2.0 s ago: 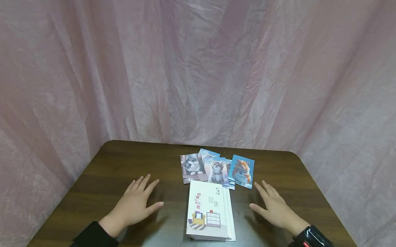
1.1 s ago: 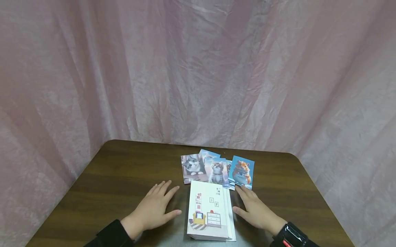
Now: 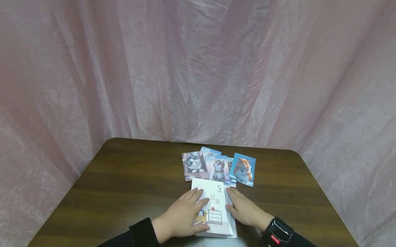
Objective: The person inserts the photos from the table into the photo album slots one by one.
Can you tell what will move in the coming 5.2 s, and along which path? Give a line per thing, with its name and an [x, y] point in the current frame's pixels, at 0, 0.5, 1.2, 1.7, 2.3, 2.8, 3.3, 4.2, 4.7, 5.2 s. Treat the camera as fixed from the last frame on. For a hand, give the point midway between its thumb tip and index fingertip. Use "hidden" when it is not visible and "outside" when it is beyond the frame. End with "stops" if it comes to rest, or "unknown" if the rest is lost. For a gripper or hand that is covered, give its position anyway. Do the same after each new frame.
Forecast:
white illustrated photo album: [211, 208] [211, 208] [211, 208] [210, 207] [211, 205] [210, 205] [210, 207] [203, 206] [197, 206] [192, 206]
left hand: [207, 211] [210, 217] [208, 216] [209, 215] [213, 215] [214, 209] [198, 205] [176, 196] [164, 180] [156, 185]

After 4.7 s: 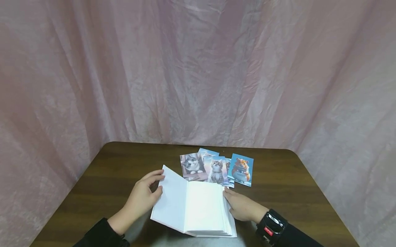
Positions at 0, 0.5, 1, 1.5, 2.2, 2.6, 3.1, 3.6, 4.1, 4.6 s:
left hand: [162, 182] [155, 187] [156, 199] [159, 200] [161, 203] [162, 203] [176, 206] [190, 212] [195, 216] unknown

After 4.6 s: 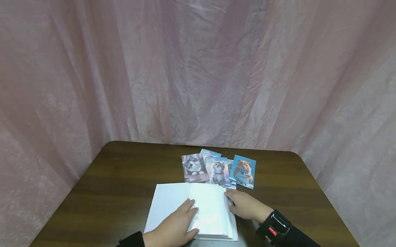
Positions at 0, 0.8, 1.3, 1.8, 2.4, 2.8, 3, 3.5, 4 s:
blue photo of an orange hamster: [243, 172] [243, 172] [243, 172] [243, 171] [241, 172] [241, 171] [242, 171] [245, 166] [242, 155]
right hand: [224, 199] [240, 164] [243, 160] [246, 160] [245, 164] [246, 161] [247, 159] [253, 153] [254, 145]

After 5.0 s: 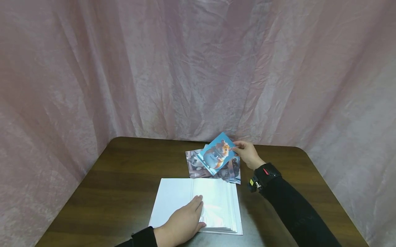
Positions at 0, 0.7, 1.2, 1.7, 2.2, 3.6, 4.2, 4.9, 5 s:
blue photo of an orange hamster: [218, 154] [211, 157] [211, 156] [211, 156] [211, 156] [211, 161] stops
right hand: [230, 145] [225, 149] [224, 149] [225, 149] [225, 150] [224, 153] [223, 154] [220, 151] [219, 150]

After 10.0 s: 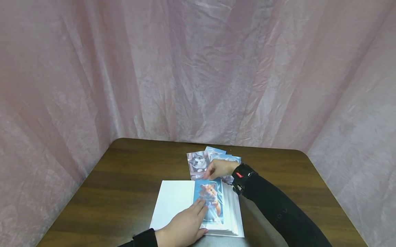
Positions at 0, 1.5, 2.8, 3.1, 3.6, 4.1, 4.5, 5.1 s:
blue photo of an orange hamster: [209, 201] [208, 204] [204, 191] [198, 184] hidden hidden hidden hidden
left hand: [206, 218] [206, 218] [209, 199] [198, 195] [185, 196] [173, 197] [167, 201] [167, 215]
right hand: [205, 180] [210, 175] [221, 169] [223, 168] [224, 168] stops

